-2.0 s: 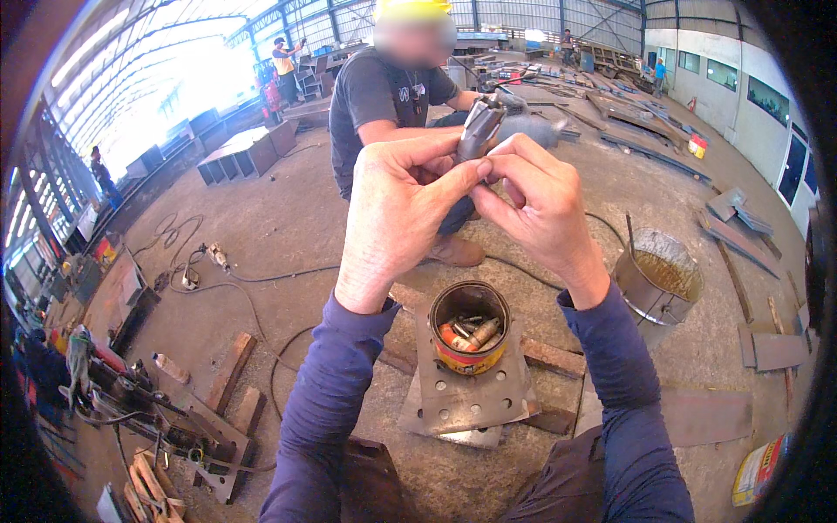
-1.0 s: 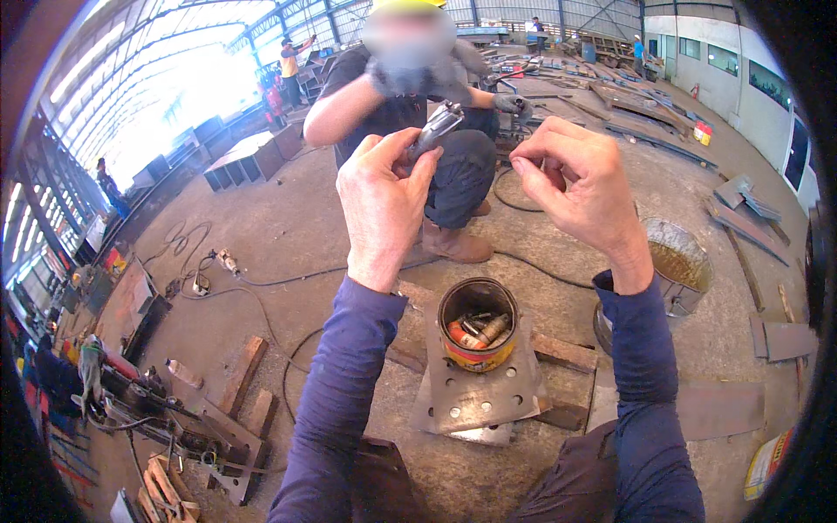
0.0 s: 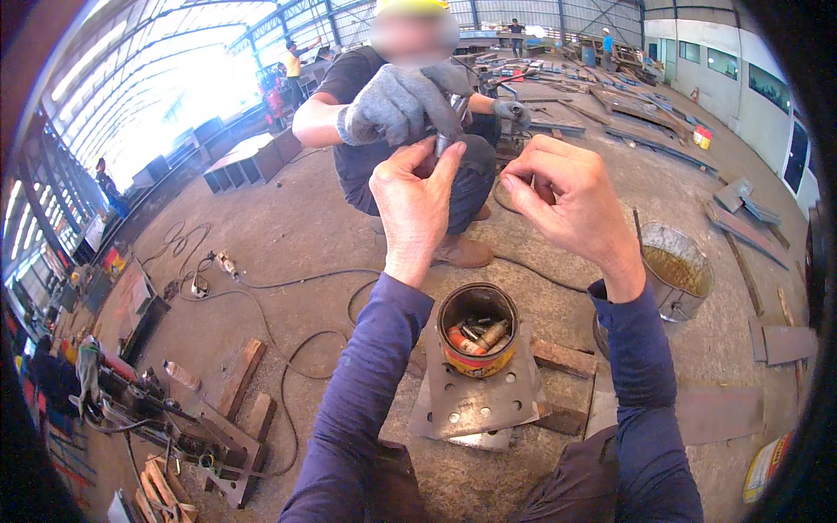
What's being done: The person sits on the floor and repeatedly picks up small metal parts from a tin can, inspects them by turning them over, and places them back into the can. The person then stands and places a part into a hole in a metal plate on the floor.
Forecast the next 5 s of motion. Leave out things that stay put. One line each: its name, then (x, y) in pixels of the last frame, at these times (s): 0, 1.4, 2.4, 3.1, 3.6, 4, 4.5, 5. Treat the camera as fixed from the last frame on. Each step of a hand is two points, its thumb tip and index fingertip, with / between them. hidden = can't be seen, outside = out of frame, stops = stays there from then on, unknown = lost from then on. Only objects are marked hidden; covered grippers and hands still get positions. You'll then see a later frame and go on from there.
steel annular cutter bit: (449, 131) (486, 159) (524, 138) (492, 169) (441, 234) (500, 273) (538, 373) (538, 366)
thin dark metal rod: hidden (481, 213) (505, 176) (480, 212) (461, 276) (488, 321) (525, 387) (528, 383)
left hand: (459, 150)/(440, 145) (490, 190)/(492, 182) (509, 187)/(491, 206) (483, 221)/(475, 245) (457, 244)/(455, 245) (501, 302)/(496, 288) (484, 264)/(469, 259) (469, 310)/(463, 301)
right hand: (512, 184)/(518, 179) (490, 161)/(489, 141) (536, 119)/(526, 127) (502, 148)/(492, 151) (444, 228)/(439, 215) (503, 287)/(506, 273) (530, 379)/(539, 367) (531, 379)/(539, 368)

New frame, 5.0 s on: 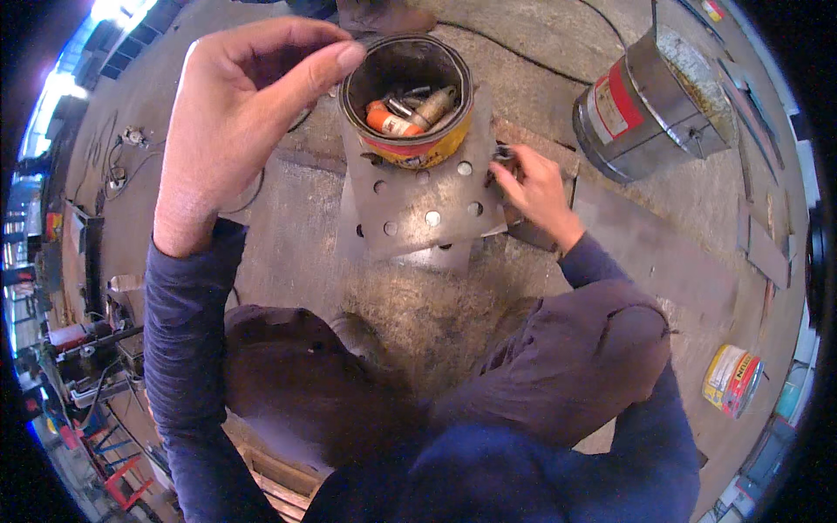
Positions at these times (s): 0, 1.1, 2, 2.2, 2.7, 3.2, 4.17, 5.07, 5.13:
steel annular cutter bit: (502, 158) outside outside (201, 7) (201, 19) outside outside outside outside
left hand: (349, 57)/(344, 48) (323, 15)/(324, 16) (231, 23)/outside (219, 20)/outside (213, 32)/outside (245, 16)/outside (252, 0)/outside outside outside
right hand: (493, 176)/(504, 161) outside (326, 119)/(348, 78) (362, 180)/(376, 147) (381, 217)/(386, 184) (474, 201)/(480, 179) (450, 184)/(450, 175) unknown

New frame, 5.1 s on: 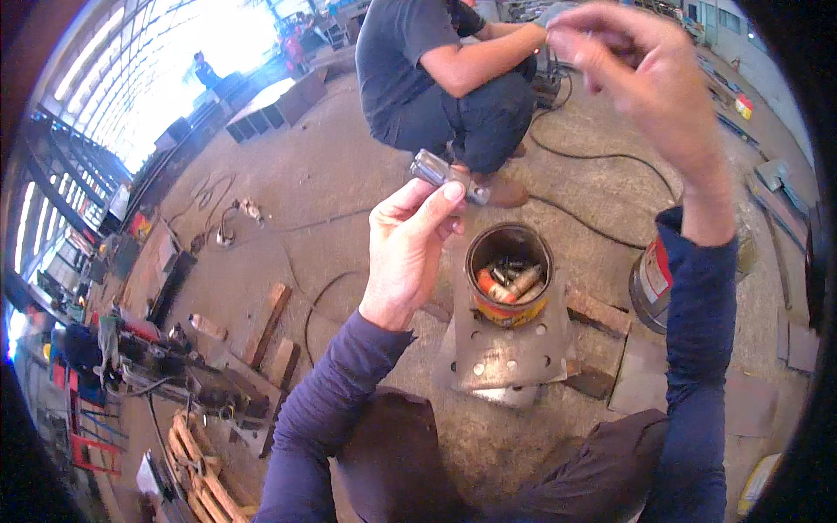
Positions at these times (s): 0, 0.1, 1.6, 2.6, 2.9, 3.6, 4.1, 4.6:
steel annular cutter bit: (449, 179) (444, 174) (563, 81) (575, 88) (568, 84) (531, 64) (529, 68) (534, 70)
left hand: (446, 189)/(456, 172) (448, 183)/(457, 166) (575, 91)/(570, 90) (589, 106)/(586, 101) (582, 105)/(574, 90) (549, 75)/(518, 62) (547, 81)/(530, 68) (557, 85)/(541, 62)
right hand: (544, 92)/(543, 82) (567, 12)/(564, 12) (624, 68)/(607, 36) (645, 85)/(605, 35) (647, 84)/(610, 43) (606, 101)/(565, 22) (602, 101)/(566, 23) (595, 102)/(564, 36)

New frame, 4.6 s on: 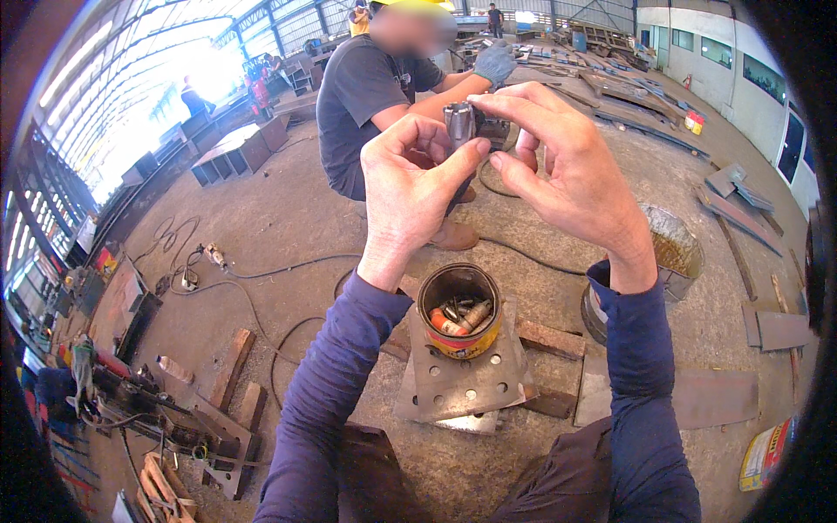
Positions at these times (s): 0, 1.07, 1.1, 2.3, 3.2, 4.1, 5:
steel annular cutter bit: (460, 135) (463, 146) (462, 145) (458, 137) (470, 137) (396, 256) (400, 269)
left hand: (479, 146)/(467, 126) (465, 155)/(449, 143) (466, 155)/(450, 142) (463, 145)/(444, 135) (477, 154)/(477, 129) (401, 266)/(410, 245) (389, 273)/(404, 259)
right hand: (510, 157)/(482, 105) (509, 160)/(474, 120) (508, 159)/(474, 120) (519, 144)/(487, 110) (521, 146)/(487, 95) (452, 228)/(427, 201) (391, 256)/(393, 247)

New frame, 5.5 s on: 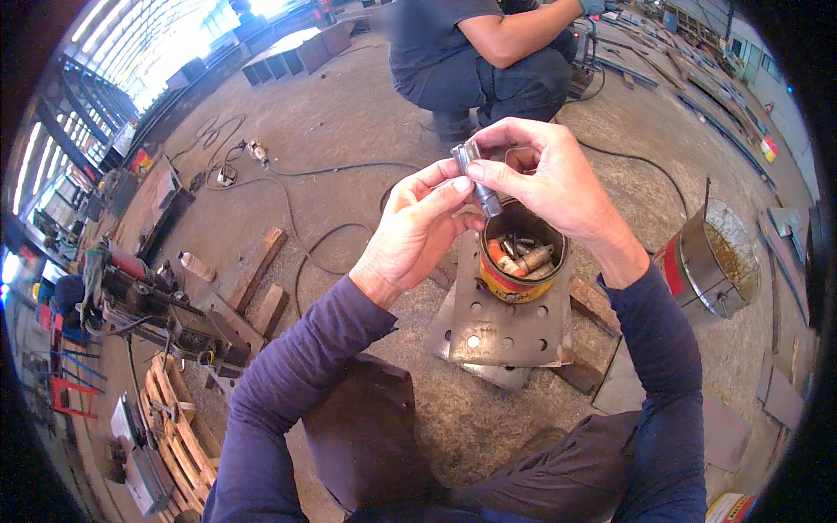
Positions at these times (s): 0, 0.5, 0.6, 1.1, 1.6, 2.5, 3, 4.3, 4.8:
steel annular cutter bit: (476, 178) (479, 180) (478, 182) (476, 186) (482, 192) (454, 167) (512, 212) hidden hidden
steel annular cutter bit: hidden hidden hidden hidden hidden (482, 97) (549, 114) (597, 122) (585, 242)
left hand: (459, 180)/(478, 163) (466, 188)/(481, 169) (470, 192)/(484, 170) (470, 191)/(487, 170) (479, 198)/(492, 176) (464, 177)/(459, 160) (512, 222)/(503, 205) (518, 327)/(525, 297) (454, 298)/(441, 253)
right hand: (472, 166)/(473, 151) (473, 168)/(479, 155) (472, 168)/(480, 154) (505, 180)/(487, 133) (520, 180)/(496, 146) (479, 114)/(490, 93) (549, 111)/(551, 109) (600, 119)/(599, 121) (576, 246)/(586, 242)

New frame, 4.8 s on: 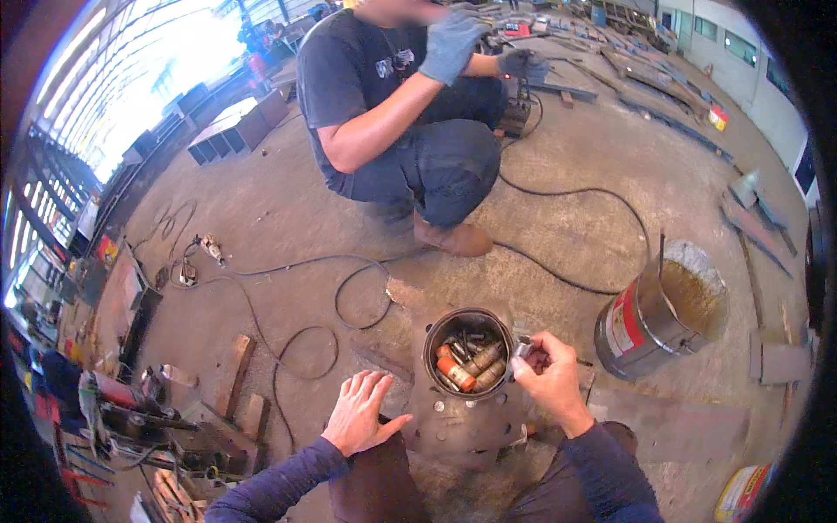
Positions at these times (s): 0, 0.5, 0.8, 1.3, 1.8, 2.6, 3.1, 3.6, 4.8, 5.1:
steel annular cutter bit: (522, 354) (539, 457) (651, 522) hidden (144, 186) (53, 197) (32, 262) (71, 282) (43, 362) (45, 363)
left hand: (409, 418)/(389, 378) (361, 468)/(324, 445) outside outside (163, 505)/outside (45, 212)/(54, 214) (29, 265)/(31, 272) (69, 263)/(75, 270) (51, 309)/(55, 299) (48, 313)/(51, 303)
right hand: (512, 362)/(524, 351) (527, 463)/(541, 464) outside/(639, 518) unknown

